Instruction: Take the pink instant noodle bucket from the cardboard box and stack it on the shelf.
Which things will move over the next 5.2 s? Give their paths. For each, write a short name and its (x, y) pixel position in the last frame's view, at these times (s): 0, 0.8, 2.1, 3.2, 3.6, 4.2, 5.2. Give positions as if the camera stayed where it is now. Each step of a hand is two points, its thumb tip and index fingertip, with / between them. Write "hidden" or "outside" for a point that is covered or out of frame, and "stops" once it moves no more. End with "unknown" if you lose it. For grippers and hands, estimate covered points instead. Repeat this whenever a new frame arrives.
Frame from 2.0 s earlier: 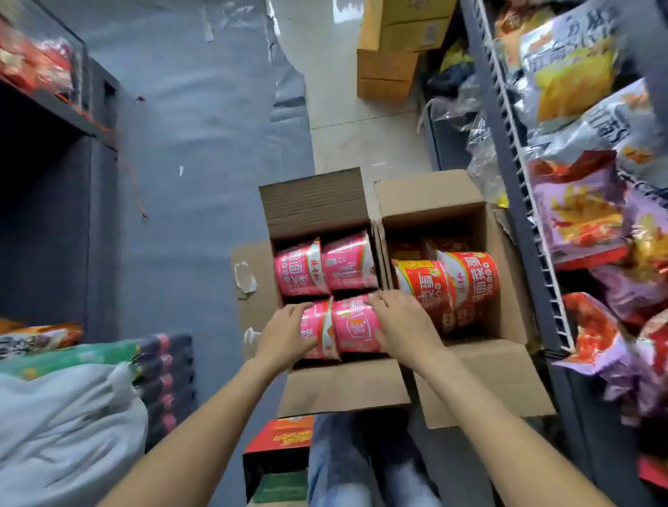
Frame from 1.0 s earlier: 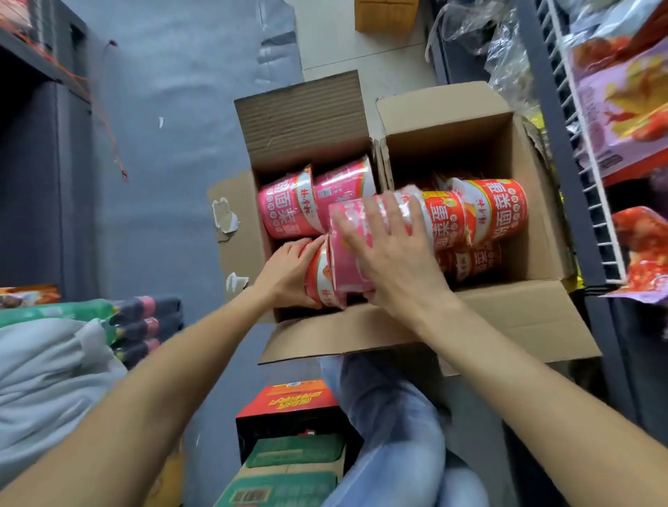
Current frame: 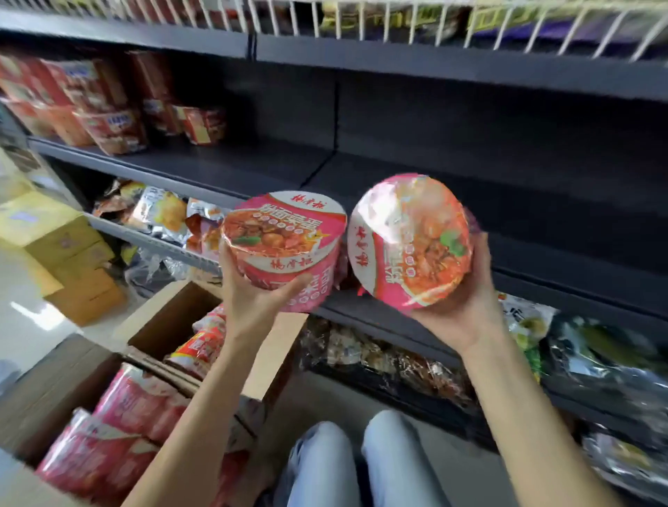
pink instant noodle bucket: (286, 249) (388, 226) (665, 181) hidden hidden hidden outside
pink instant noodle bucket: (413, 243) (521, 223) (639, 257) hidden hidden hidden outside
pink instant noodle bucket: (83, 452) (83, 452) (83, 452) (83, 452) (83, 452) (95, 444) (311, 321)
pink instant noodle bucket: (136, 400) (136, 400) (136, 400) (136, 400) (136, 400) (136, 398) (455, 355)
left hand: (312, 275)/(249, 232) (448, 240)/(387, 192) outside/(654, 136) (279, 332)/(276, 310) (124, 437)/(101, 426) (128, 446)/(75, 418) (331, 370)/(273, 291)
right hand: (475, 226)/(410, 232) (568, 243)/(512, 248) (664, 243)/outside (324, 322)/(315, 307) (180, 386)/(166, 382) (136, 401)/(95, 393) (468, 358)/(456, 343)

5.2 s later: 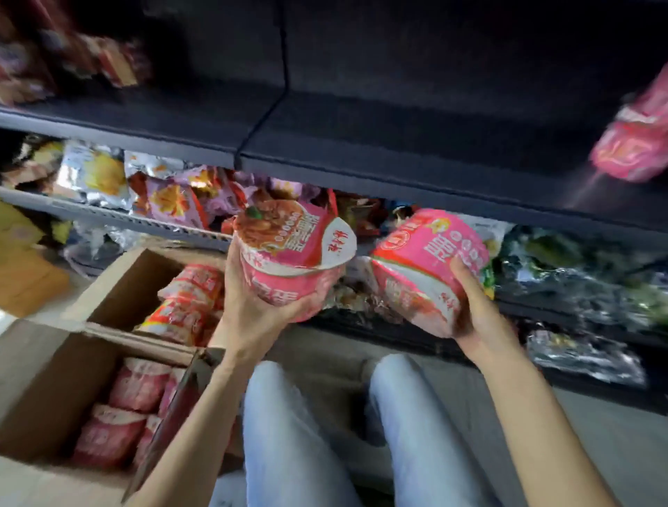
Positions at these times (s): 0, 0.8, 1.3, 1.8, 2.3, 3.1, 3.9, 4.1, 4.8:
pink instant noodle bucket: (292, 254) (614, 134) (596, 133) (600, 148) (567, 137) hidden hidden hidden hidden
pink instant noodle bucket: (428, 270) outside outside (611, 91) (584, 80) hidden hidden hidden hidden
pink instant noodle bucket: hidden hidden hidden hidden hidden hidden (166, 439) (167, 445) (45, 391)
pink instant noodle bucket: hidden hidden hidden hidden hidden hidden (174, 394) (176, 393) (71, 330)
left hand: (318, 296)/(247, 230) (642, 162)/(575, 104) (610, 157)/(563, 111) (621, 133)/(566, 89) (584, 118)/(544, 86) (205, 305)/(208, 299) (186, 430)/(149, 417) (193, 438)/(149, 415) (89, 396)/outside
right hand: (443, 262)/(428, 260) outside unknown

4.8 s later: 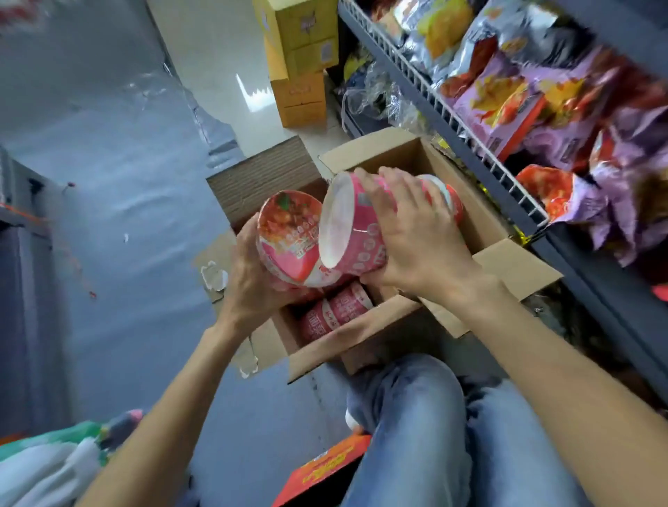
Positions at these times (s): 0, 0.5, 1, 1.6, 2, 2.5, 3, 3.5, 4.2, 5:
pink instant noodle bucket: (295, 240) outside hidden hidden hidden hidden hidden hidden hidden hidden
pink instant noodle bucket: (371, 222) outside hidden hidden hidden hidden hidden hidden hidden hidden
left hand: (323, 279)/(269, 213) outside/(656, 233) unknown
right hand: (355, 276)/(357, 170) outside unknown

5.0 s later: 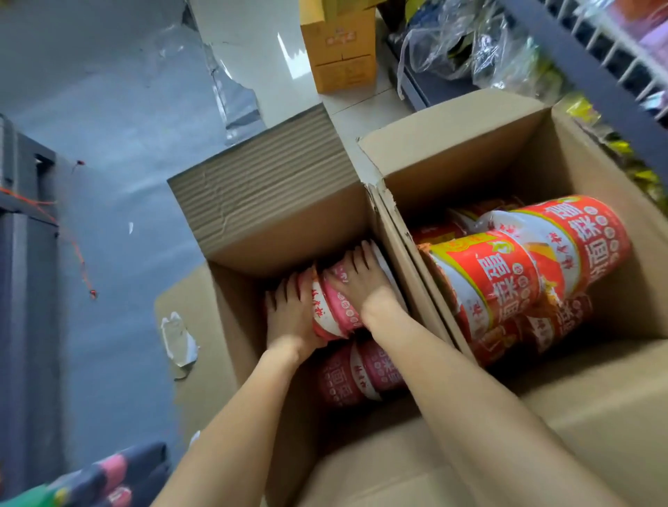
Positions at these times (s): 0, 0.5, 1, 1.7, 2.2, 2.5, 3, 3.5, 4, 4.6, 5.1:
pink instant noodle bucket: (303, 308) (181, 428) hidden hidden hidden hidden hidden hidden hidden hidden hidden
pink instant noodle bucket: (357, 287) (352, 406) hidden hidden hidden hidden hidden hidden hidden hidden hidden
left hand: (338, 336)/(308, 264) (285, 480)/(213, 287) unknown
right hand: (345, 299)/(325, 258) (379, 398)/(254, 296) unknown

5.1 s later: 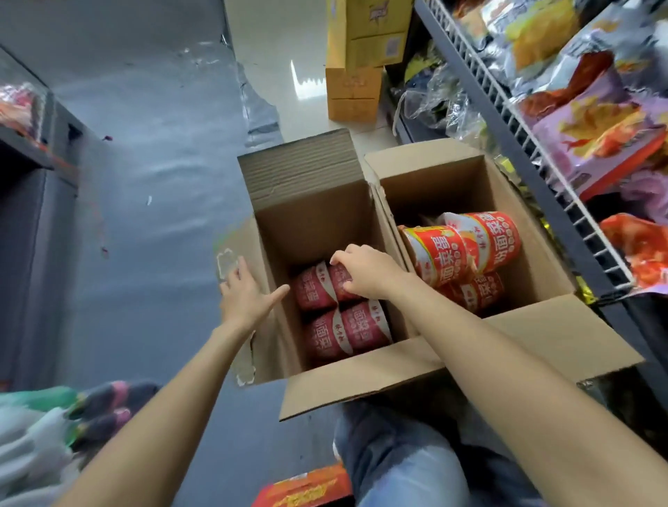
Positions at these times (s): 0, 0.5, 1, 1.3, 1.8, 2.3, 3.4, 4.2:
pink instant noodle bucket: (350, 280) (350, 280) (349, 273) (351, 273) (347, 265) (336, 273) hidden hidden
left hand: (287, 283)/(235, 256) (272, 269)/(254, 251) (273, 271)/(259, 254) (272, 271)/(257, 253) (272, 270)/(255, 252) (292, 256)/(314, 253) unknown
right hand: (342, 278)/(331, 257) (328, 296)/(314, 270) (336, 292)/(311, 267) (353, 290)/(337, 256) (338, 265)/(327, 250) (383, 264)/(307, 268) unknown

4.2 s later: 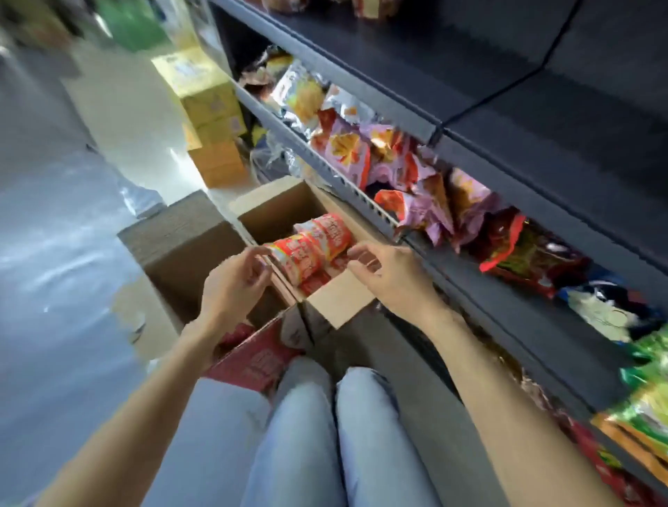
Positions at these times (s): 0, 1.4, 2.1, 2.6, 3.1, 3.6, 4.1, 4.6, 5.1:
pink instant noodle bucket: hidden (226, 311) (251, 242) outside outside outside hidden hidden hidden
left hand: (271, 268)/(272, 254) (165, 301)/(141, 287) (199, 249)/(223, 232) (631, 220)/(624, 189) outside outside (208, 289)/(216, 276) (235, 314)/(228, 302) (264, 363)/(246, 333)
right hand: (351, 261)/(349, 258) (235, 326)/(206, 306) (254, 228)/(298, 219) outside unknown

